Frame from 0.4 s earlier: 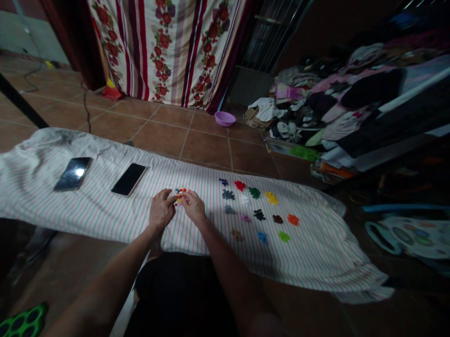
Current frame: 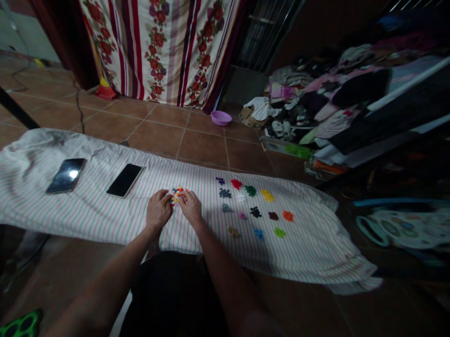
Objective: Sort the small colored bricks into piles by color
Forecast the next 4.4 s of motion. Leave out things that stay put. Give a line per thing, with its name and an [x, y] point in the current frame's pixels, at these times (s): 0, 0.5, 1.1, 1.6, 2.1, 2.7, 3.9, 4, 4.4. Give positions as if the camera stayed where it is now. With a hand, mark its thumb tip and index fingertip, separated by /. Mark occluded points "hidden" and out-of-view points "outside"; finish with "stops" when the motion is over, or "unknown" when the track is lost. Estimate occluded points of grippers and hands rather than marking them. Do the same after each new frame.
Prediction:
small red brick: [179, 196] [183, 194] [183, 195] [184, 195] [187, 194] [200, 193] [237, 181] hidden hidden
right hand: [181, 197]/[179, 195] [184, 196]/[184, 194] [185, 196]/[184, 194] [185, 198]/[184, 194] [187, 196]/[185, 192] [200, 193]/[199, 190] [239, 183]/[236, 180] [231, 183]/[228, 181] [186, 192]/[181, 189]

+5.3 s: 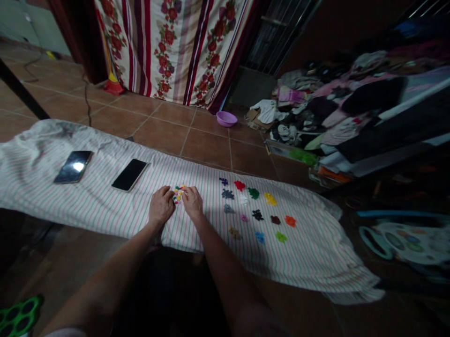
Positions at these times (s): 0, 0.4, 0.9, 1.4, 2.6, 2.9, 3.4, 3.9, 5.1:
small white brick: [183, 191] [184, 191] [189, 193] [244, 192] [246, 196] [246, 196] hidden hidden hidden
right hand: [184, 193]/[180, 190] [187, 193]/[184, 190] [192, 197]/[187, 193] [246, 197]/[242, 192] unknown

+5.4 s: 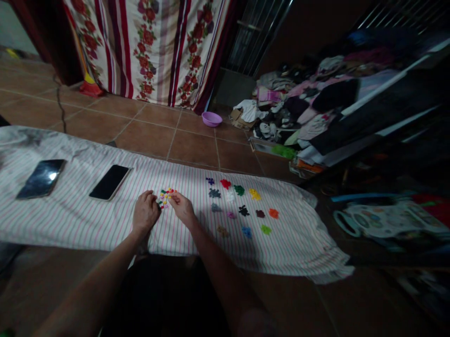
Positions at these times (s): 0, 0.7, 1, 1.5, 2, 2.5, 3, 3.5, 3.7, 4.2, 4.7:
small yellow brick: [169, 197] [182, 204] [200, 202] [209, 204] [252, 197] [256, 197] hidden hidden hidden hidden hidden
left hand: [154, 202]/[157, 200] [154, 203]/[157, 200] [153, 215]/[156, 205] stops
right hand: [168, 199]/[167, 197] [181, 207]/[180, 203] [197, 207]/[196, 203] [209, 206]/[209, 203] [254, 200]/[252, 196] [259, 199]/[255, 196] [262, 197]/[258, 195] [206, 201]/[201, 198] [179, 204]/[175, 200] [170, 199]/[166, 193] [169, 199]/[168, 196]

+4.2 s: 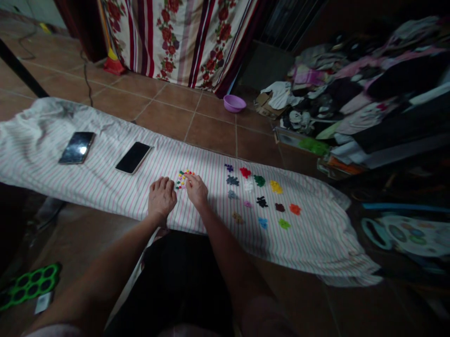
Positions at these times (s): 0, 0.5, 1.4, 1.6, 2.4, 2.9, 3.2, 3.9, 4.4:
small yellow brick: hidden [188, 181] [196, 183] [215, 185] [280, 192] [279, 191] hidden hidden hidden
right hand: [188, 181]/[185, 175] [187, 181]/[186, 178] [196, 184]/[196, 182] [216, 186]/[216, 184] [285, 195]/[281, 191] [285, 193]/[281, 188] [257, 186]/[253, 182] [197, 182]/[193, 176] [193, 179]/[190, 173]

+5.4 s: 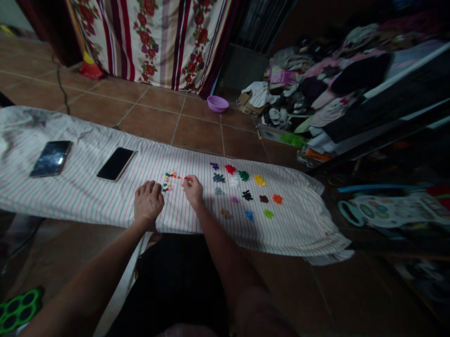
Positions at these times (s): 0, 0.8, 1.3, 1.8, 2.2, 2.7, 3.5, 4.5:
small red brick: [186, 179] [187, 179] [194, 176] [231, 168] [235, 169] [233, 166] hidden hidden
small dark green brick: hidden hidden hidden hidden hidden hidden [170, 174] [181, 176]
right hand: [186, 180]/[185, 178] [186, 180]/[186, 179] [194, 178]/[193, 177] [232, 169]/[230, 168] [235, 169]/[234, 169] [234, 167]/[231, 165] [170, 176]/[168, 175] [181, 178]/[179, 177]

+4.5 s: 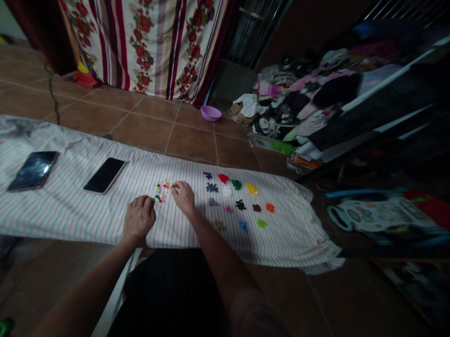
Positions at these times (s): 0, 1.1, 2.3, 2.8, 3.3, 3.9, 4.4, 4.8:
small dark green brick: [173, 186] [230, 182] [241, 188] [234, 183] hidden hidden hidden hidden
right hand: [174, 188]/[172, 187] [231, 184]/[229, 182] [244, 190]/[241, 187] [237, 186]/[234, 183] [183, 192]/[178, 189] [163, 195]/[162, 192] [159, 197]/[159, 192] [160, 197]/[160, 194]

